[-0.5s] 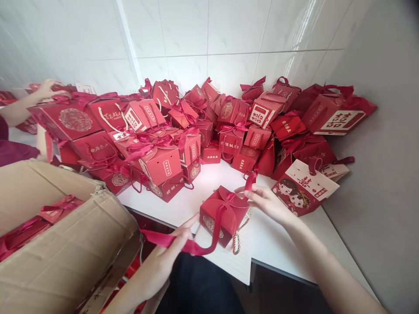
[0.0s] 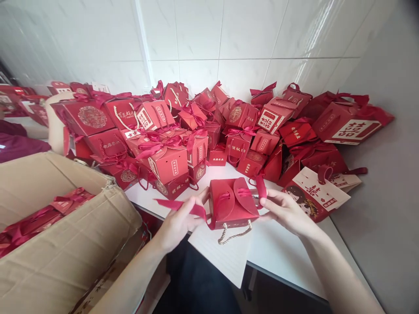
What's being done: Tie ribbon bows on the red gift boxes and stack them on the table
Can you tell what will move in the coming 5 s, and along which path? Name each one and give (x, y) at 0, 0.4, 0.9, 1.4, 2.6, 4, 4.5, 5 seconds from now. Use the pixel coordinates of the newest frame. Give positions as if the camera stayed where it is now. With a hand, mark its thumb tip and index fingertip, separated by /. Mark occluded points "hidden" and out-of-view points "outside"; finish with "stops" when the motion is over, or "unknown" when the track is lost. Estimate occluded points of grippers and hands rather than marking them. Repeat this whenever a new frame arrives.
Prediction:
red gift box with gold rope handle: (232, 203) (228, 207) (229, 205) (230, 208) (255, 207) (259, 213) (254, 217) (254, 217)
red satin ribbon: (234, 194) (229, 204) (236, 183) (239, 147) (258, 142) (269, 138) (254, 143) (258, 141)
left hand: (197, 195)/(200, 215) (191, 173)/(195, 185) (213, 143)/(219, 161) (234, 140)/(237, 136) (249, 135)/(254, 127) (276, 130)/(266, 141) (258, 121)/(252, 132) (266, 129)/(258, 139)
right hand: (258, 201)/(247, 197) (276, 181)/(268, 183) (275, 152)/(272, 162) (244, 140)/(243, 151) (269, 132)/(266, 141) (282, 126)/(274, 141) (271, 159)/(258, 160) (259, 155)/(265, 146)

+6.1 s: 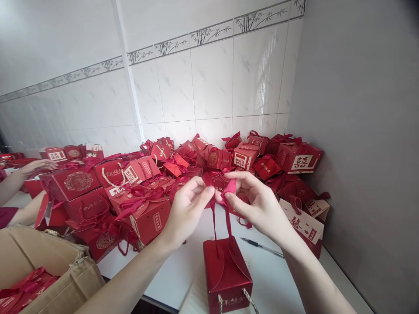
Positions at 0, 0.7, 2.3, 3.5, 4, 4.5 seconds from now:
red satin ribbon: (221, 192) (224, 201) (227, 241) (227, 251) (227, 253) (228, 255)
left hand: (215, 186)/(215, 194) (201, 195)/(202, 198) (173, 243)/(168, 247) (163, 263)/(157, 266) (160, 267)/(153, 271) (182, 263)/(183, 252)
right hand: (228, 193)/(223, 178) (245, 192)/(237, 180) (288, 218)/(276, 208) (296, 218)/(287, 209) (300, 222)/(288, 213) (264, 218)/(262, 221)

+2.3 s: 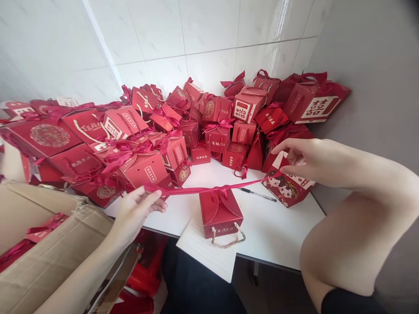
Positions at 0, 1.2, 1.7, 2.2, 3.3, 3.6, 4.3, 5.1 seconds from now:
red satin ribbon: (219, 188) (219, 197) (219, 198) (220, 200) (219, 200) (219, 200) (219, 199) (218, 203)
left hand: (164, 193)/(160, 196) (159, 208)/(155, 210) (157, 211)/(152, 214) (175, 207)/(176, 199) (202, 203)/(197, 217) (202, 202)/(195, 212) (203, 205)/(196, 216) (200, 207)/(193, 214)
right hand: (285, 167)/(274, 157) (292, 167)/(284, 159) (295, 170)/(283, 163) (259, 168)/(257, 170) (234, 200)/(241, 199) (237, 200)/(241, 196) (227, 184)/(247, 191) (232, 203)/(241, 207)

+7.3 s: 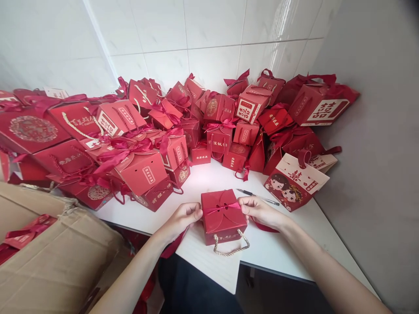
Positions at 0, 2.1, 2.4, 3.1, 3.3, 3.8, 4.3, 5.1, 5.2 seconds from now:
red gift box with gold rope handle: (223, 216) hidden (270, 258) (217, 221) (218, 220) (224, 228) (221, 229) stops
red satin ribbon: (223, 208) hidden (276, 244) (217, 211) (218, 210) (223, 217) (220, 219) stops
white lined notepad: (213, 253) (210, 212) (210, 194) (217, 187) stops
left hand: (204, 210)/(196, 221) (218, 246)/(214, 222) (214, 203)/(217, 196) (201, 210)/(199, 200) (198, 206)/(197, 206) (206, 231)/(197, 236) (199, 220)/(186, 232) (190, 236)/(193, 231) (193, 227)/(199, 224)

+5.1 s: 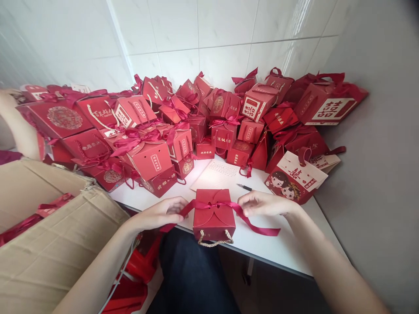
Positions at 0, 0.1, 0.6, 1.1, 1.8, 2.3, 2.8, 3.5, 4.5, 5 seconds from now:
red gift box with gold rope handle: (213, 215) (214, 214) (215, 213) (215, 215) (215, 215) (215, 215) (216, 214) (216, 214) (209, 221) (215, 224)
red satin ribbon: (214, 205) (214, 204) (215, 205) (214, 207) (215, 207) (215, 207) (216, 206) (216, 206) (198, 206) (209, 203)
left hand: (189, 217)/(191, 214) (192, 208)/(197, 208) (195, 205)/(188, 216) (197, 207)/(187, 216) (198, 209)/(193, 219) (199, 210)/(194, 220) (199, 210)/(193, 220) (199, 211)/(194, 221) (190, 208)/(182, 216) (203, 201)/(201, 207)
right hand: (242, 214)/(247, 218) (238, 206)/(242, 213) (234, 209)/(239, 212) (234, 211)/(239, 212) (232, 212)/(241, 213) (228, 212)/(241, 213) (229, 211)/(242, 212) (229, 211)/(241, 213) (206, 203)/(206, 207) (214, 200)/(208, 204)

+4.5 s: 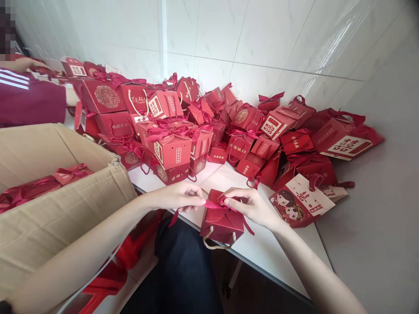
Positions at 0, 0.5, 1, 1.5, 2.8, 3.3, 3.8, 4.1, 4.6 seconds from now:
red gift box with gold rope handle: (223, 218) (228, 223) (231, 221) (231, 223) (228, 224) stops
red satin ribbon: (216, 202) (225, 202) (231, 201) (231, 201) (227, 201) (230, 203) (228, 202) stops
left hand: (210, 202)/(199, 208) (221, 198)/(217, 204) (237, 192)/(234, 197) (237, 196)/(242, 204) (228, 205)/(229, 206) (230, 198)/(230, 209) (226, 195)/(231, 201) (223, 195)/(231, 196) (221, 196)/(230, 191)
right hand: (225, 201)/(221, 205) (230, 200)/(223, 203) (231, 200)/(228, 205) (229, 204)/(226, 208) (232, 202)/(234, 200) (232, 199)/(234, 199) (237, 206)/(233, 208) (232, 206)/(231, 208) (235, 205)/(232, 204)

